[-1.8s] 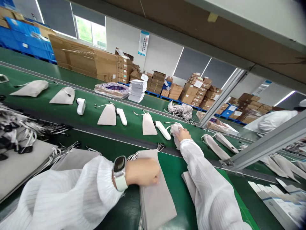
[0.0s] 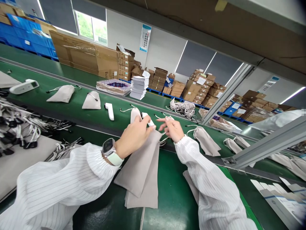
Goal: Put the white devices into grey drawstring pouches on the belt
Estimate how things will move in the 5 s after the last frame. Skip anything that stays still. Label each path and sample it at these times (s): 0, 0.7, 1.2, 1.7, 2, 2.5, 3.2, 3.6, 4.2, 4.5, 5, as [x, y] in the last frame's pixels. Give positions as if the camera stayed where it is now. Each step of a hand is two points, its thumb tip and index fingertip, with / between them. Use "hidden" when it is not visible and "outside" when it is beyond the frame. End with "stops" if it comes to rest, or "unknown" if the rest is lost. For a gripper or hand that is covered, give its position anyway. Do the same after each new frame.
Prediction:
grey drawstring pouch: [139, 165] [173, 146] [189, 147] [184, 148] [181, 148] [181, 148] [181, 148] [181, 148] [181, 148] [181, 148] [194, 133]
grey drawstring pouch: [148, 188] [148, 188] [148, 188] [148, 188] [148, 188] [154, 180] [141, 172] [138, 159] [173, 153] [172, 159] [169, 160]
white handheld device: [148, 119] [148, 119] [148, 119] [148, 119] [172, 128] [182, 117] [159, 130] hidden hidden hidden hidden
left hand: [155, 128]/[149, 131] [162, 133]/[156, 139] [149, 150]/[149, 151] [143, 147]/[149, 148] [141, 145]/[148, 144] [143, 148]/[144, 151] [160, 132]/[157, 135] [156, 130]/[150, 135] [171, 173]/[174, 154] [169, 169]/[164, 150] [165, 172]/[156, 160]
right hand: [166, 118]/[158, 123] [179, 124]/[170, 119] [186, 130]/[177, 130] unknown

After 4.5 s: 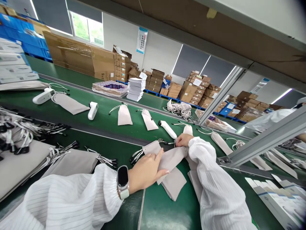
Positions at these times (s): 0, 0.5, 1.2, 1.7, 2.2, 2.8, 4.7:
grey drawstring pouch: [192, 162] [192, 134] [202, 138] [215, 143] stops
grey drawstring pouch: [171, 160] [168, 161] [175, 134] [212, 130] stops
grey drawstring pouch: [173, 182] [173, 182] [157, 171] [147, 183] [147, 183] [153, 181] [177, 135]
white handheld device: [168, 129] [168, 129] [182, 129] [187, 129] [176, 123] [167, 128] hidden
left hand: [169, 170]/[164, 151] [164, 173]/[155, 162] [154, 152]/[155, 149] [147, 155]/[152, 150] [140, 151]/[145, 152] [142, 152]/[142, 150] unknown
right hand: [178, 145]/[178, 145] [190, 127]/[198, 123] [182, 123]/[185, 119] [188, 135]/[190, 130] [176, 123]/[182, 112] [170, 124]/[173, 115] [174, 126]/[176, 121]

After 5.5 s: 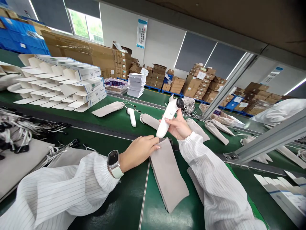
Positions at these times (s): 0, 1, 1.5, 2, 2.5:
grey drawstring pouch: [169, 174] [133, 170] [148, 174] [192, 126] [216, 139]
grey drawstring pouch: hidden hidden [134, 165] [134, 165] [142, 182]
white handheld device: [131, 117] [131, 117] [131, 117] [131, 117] [164, 121]
left hand: [160, 146]/[155, 148] [148, 130]/[146, 132] [155, 123]/[161, 130] [148, 170]/[150, 161] [145, 150]/[145, 147]
right hand: [166, 120]/[176, 104] [159, 122]/[160, 134] [154, 156]/[144, 145] [192, 129]/[198, 120] [166, 126]/[167, 117]

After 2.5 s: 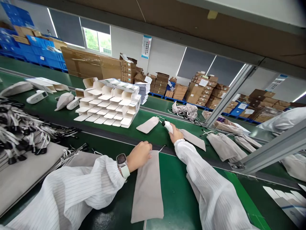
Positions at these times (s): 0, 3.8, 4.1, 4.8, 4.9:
stack of grey pouches: [82, 160] [110, 172] [115, 177] stops
stack of grey pouches: hidden outside [2, 182] [90, 165] [91, 155]
left hand: [149, 155]/[150, 152] [98, 166]/[105, 155] [19, 193]/[12, 171] [98, 185]/[100, 171] [121, 162]/[120, 156]

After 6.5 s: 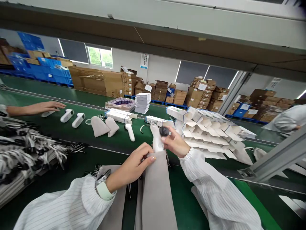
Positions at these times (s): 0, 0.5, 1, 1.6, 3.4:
grey drawstring pouch: [158, 192] [171, 188] [175, 137] stops
white handheld device: [130, 132] [130, 132] [130, 132] [151, 134] hidden
grey drawstring pouch: hidden hidden [169, 188] [155, 184] [136, 175]
left hand: [155, 156]/[152, 160] [151, 158]/[146, 177] [161, 189]/[162, 172] [147, 167]/[150, 164] [140, 148]/[135, 154]
right hand: [162, 138]/[162, 132] [170, 129]/[169, 135] [173, 127]/[178, 124] [151, 140]/[150, 135] [154, 131]/[153, 137]

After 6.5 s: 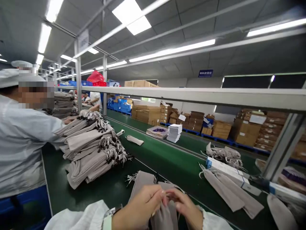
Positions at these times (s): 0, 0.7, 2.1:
grey drawstring pouch: [164, 214] [165, 222] hidden
left hand: [163, 187]/[162, 203] [139, 189]/[135, 198] [157, 171]/[160, 168]
right hand: [174, 199]/[165, 194] [188, 203]/[189, 194] [152, 167]/[152, 161]

